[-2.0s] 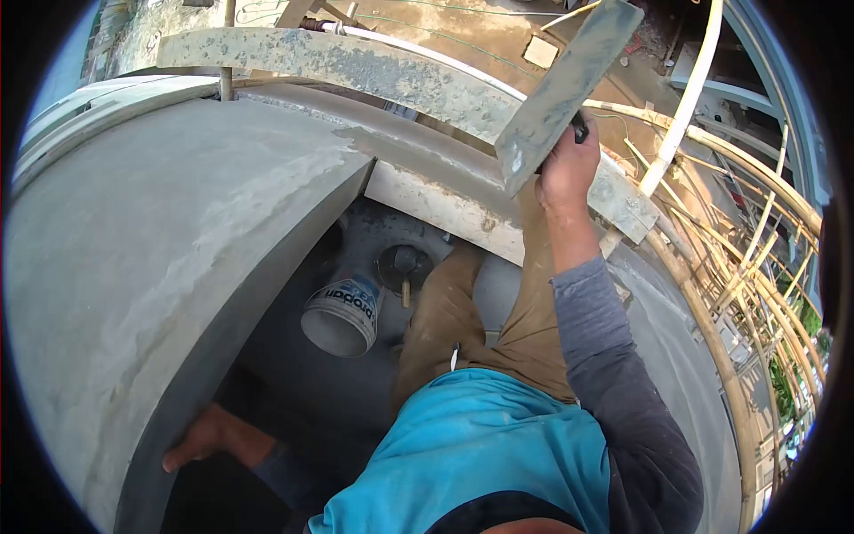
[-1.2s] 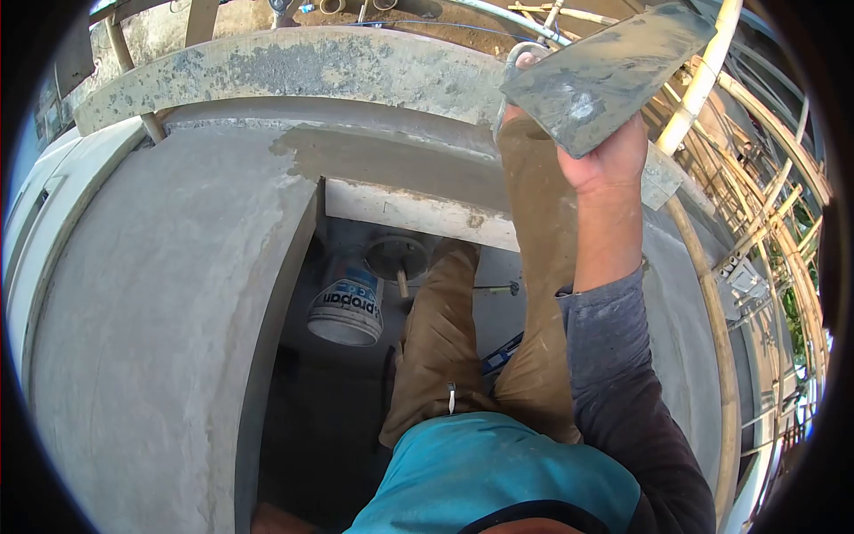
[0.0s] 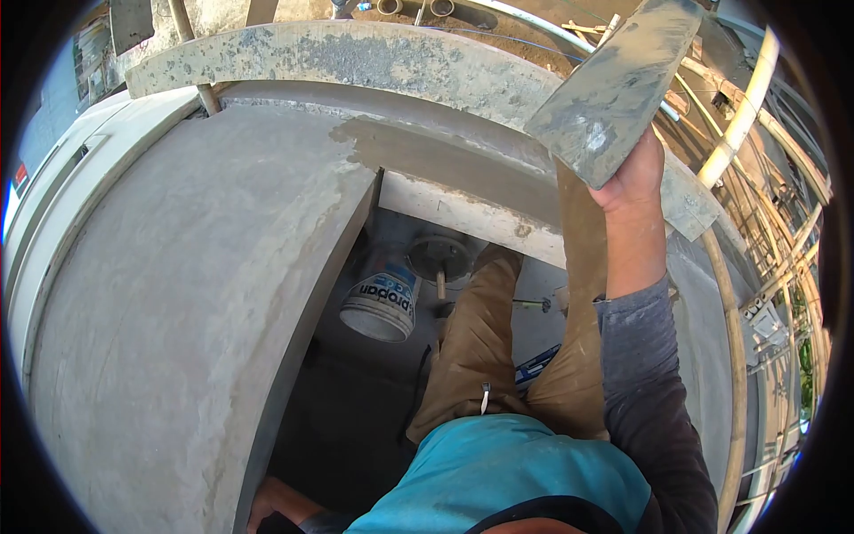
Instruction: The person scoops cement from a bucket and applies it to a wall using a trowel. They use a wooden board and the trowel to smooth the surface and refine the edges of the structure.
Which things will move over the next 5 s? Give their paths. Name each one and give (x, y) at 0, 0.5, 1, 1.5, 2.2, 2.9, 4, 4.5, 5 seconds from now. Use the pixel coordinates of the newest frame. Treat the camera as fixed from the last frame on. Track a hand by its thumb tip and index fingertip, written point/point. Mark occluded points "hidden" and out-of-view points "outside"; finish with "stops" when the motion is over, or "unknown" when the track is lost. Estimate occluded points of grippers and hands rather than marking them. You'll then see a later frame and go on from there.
rectangular steel finishing trowel: (617, 88) (603, 103) (523, 64) (506, 108) (477, 296) (547, 269) (483, 274) (451, 291) (459, 312)
small wooden-handled scoop trowel: (440, 271) (440, 271) (440, 271) (440, 271) (440, 271) (434, 270) (454, 274) (463, 296) (443, 273)
left hand: (204, 521)/(182, 484) (207, 521)/(184, 485) (245, 523)/(224, 489) (251, 528)/(229, 490) (252, 509)/(232, 484) (438, 304)/(429, 301) (459, 310)/(455, 307) (465, 321)/(448, 323) (449, 298)/(432, 296)
right hand: (629, 92)/(600, 73) (626, 103)/(592, 85) (570, 78)/(530, 63) (522, 118)/(492, 113) (490, 300)/(480, 301) (561, 280)/(559, 275) (487, 281)/(490, 274) (456, 297)/(457, 292) (467, 323)/(467, 307)

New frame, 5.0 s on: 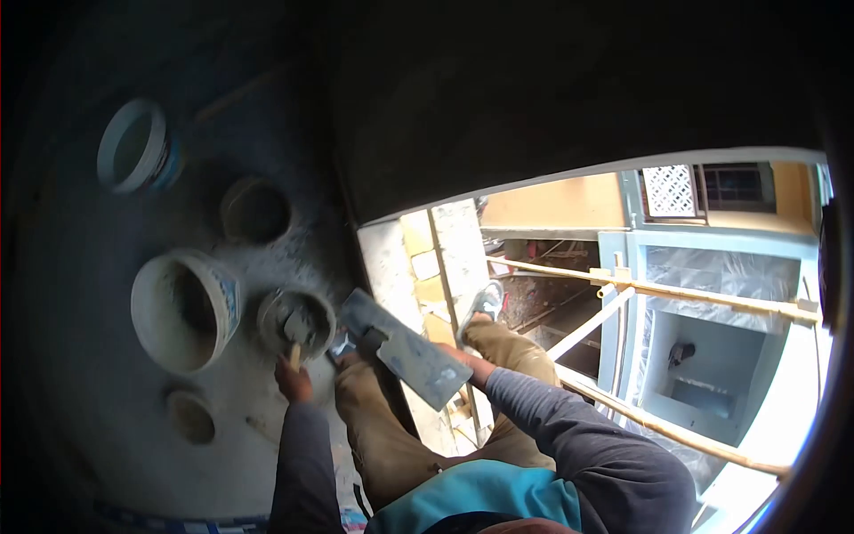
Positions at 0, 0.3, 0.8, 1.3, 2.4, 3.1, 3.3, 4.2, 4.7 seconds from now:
rectangular steel finishing trowel: (404, 350) (456, 351) (489, 318) (477, 278) (429, 301) (435, 305) (426, 317) (414, 289) (424, 288)
left hand: (301, 362)/(278, 349) (296, 316)/(272, 298) (390, 288)/(374, 272) (381, 240)/(358, 245) (369, 227)/(350, 242) (365, 229)/(346, 243) (372, 227)/(353, 242) (364, 229)/(345, 244) (372, 226)/(353, 241)
right hand: (423, 356)/(412, 350) (475, 364)/(460, 356) (501, 335)/(491, 327) (489, 271)/(474, 279) (440, 295)/(433, 304) (445, 301)/(438, 309) (435, 307)/(434, 318) (423, 277)/(421, 291) (431, 274)/(429, 286)

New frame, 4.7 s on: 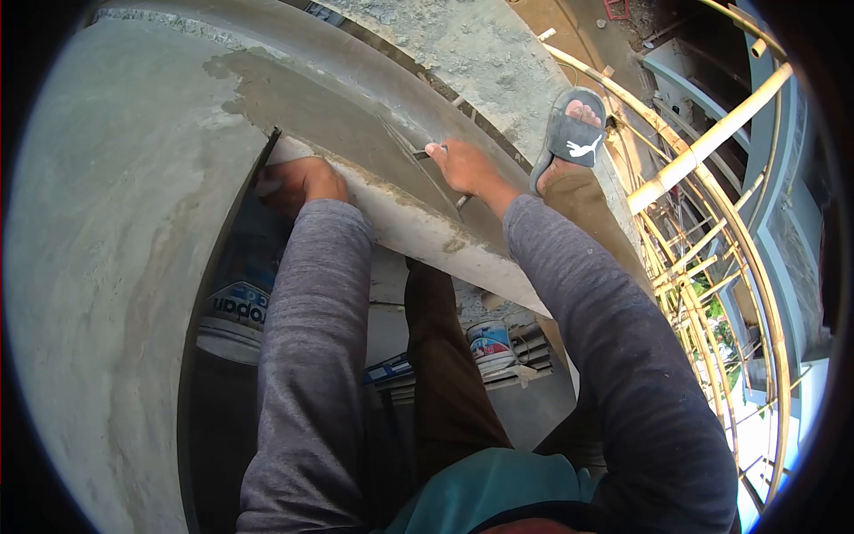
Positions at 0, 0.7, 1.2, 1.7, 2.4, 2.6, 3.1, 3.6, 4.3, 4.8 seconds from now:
rectangular steel finishing trowel: (424, 171) (395, 172) (369, 142) (337, 120) (325, 131) (326, 141) (403, 178) (319, 143) (292, 138) (439, 211)
right hand: (425, 141)/(441, 150) (399, 142)/(417, 149) (385, 121)/(402, 123) (352, 102)/(371, 110) (333, 102)/(343, 115) (335, 116)/(353, 109) (405, 146)/(419, 151) (330, 117)/(342, 112) (308, 113)/(320, 118) (441, 193)/(440, 188)

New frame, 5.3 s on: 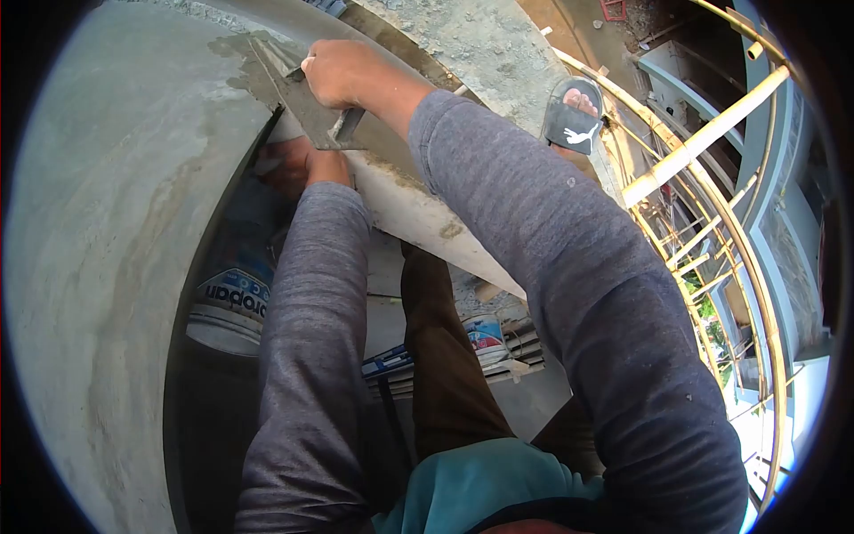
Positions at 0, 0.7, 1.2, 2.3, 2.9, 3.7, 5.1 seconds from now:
rectangular steel finishing trowel: (304, 93) (441, 191) (287, 92) (467, 223) (476, 254) (351, 342) (341, 284)
left hand: (261, 150)/(266, 176) (264, 150)/(268, 173) (267, 151)/(267, 175) (262, 149)/(268, 178) (318, 226)/(308, 216) (386, 379)/(350, 354) (403, 359)/(383, 347)
right hand: (325, 92)/(319, 85) (458, 190)/(455, 188) (304, 73)/(307, 69) (481, 212)/(479, 200) (490, 255)/(494, 245) (347, 349)/(364, 322) (354, 294)/(346, 282)

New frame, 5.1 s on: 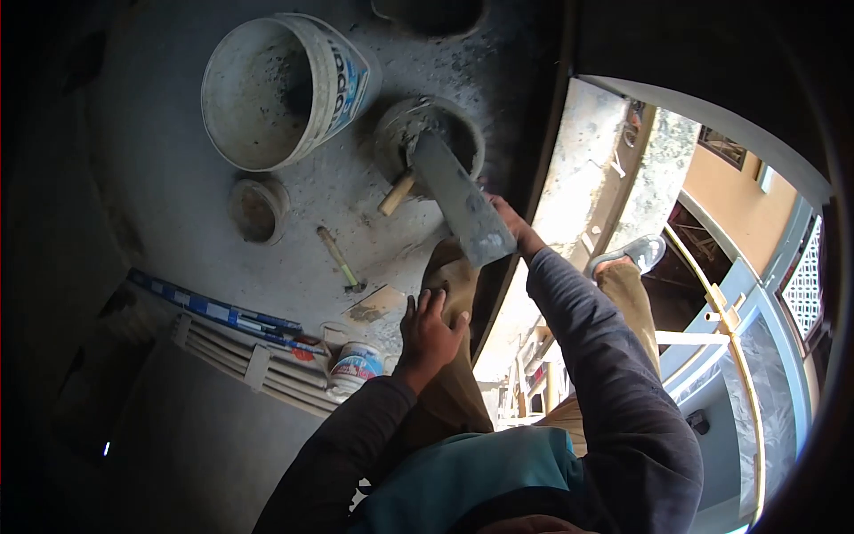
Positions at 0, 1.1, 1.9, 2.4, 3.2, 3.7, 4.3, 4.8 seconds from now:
rectangular steel finishing trowel: (460, 198) (623, 194) (611, 167) (624, 129) (605, 176) (617, 164) (618, 133) (618, 122)
left hand: (464, 313)/(441, 287) (592, 148)/(615, 105) (589, 149)/(609, 99) (585, 148)/(607, 100) stops
right hand: (469, 217)/(463, 201) (631, 204)/(630, 198) (621, 174)/(617, 175) (631, 149)/(630, 142) (618, 182)/(613, 176) (629, 165)/(622, 158) (627, 139)/(622, 130) (629, 136)/(623, 119)

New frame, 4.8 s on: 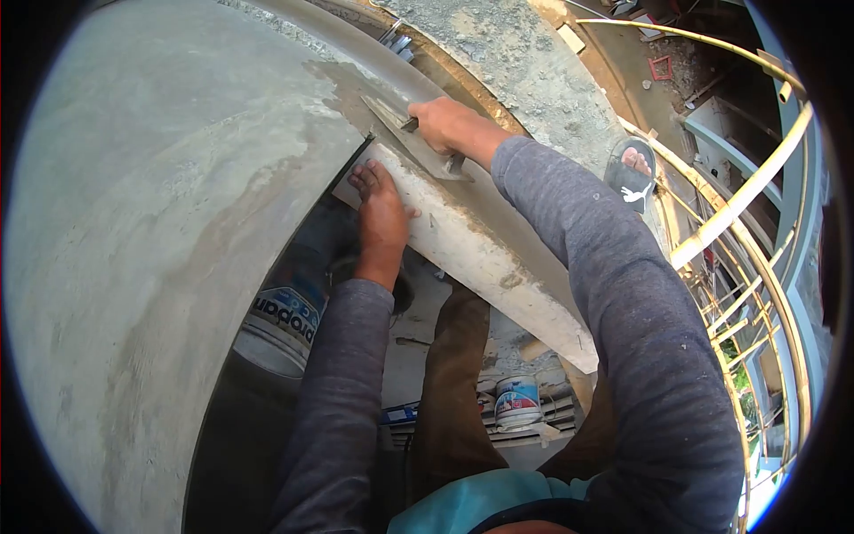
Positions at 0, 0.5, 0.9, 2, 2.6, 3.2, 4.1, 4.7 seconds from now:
rectangular steel finishing trowel: (415, 138) (394, 127) (423, 133) (442, 152) (422, 143) (406, 131) (419, 128) (418, 157)
right hand: (439, 131)/(421, 119) (414, 116)/(417, 108) (442, 126)/(438, 114) (458, 134)/(454, 130) (437, 123)/(436, 123) (421, 116)/(418, 115) (438, 123)/(445, 118) (431, 138)/(431, 128)

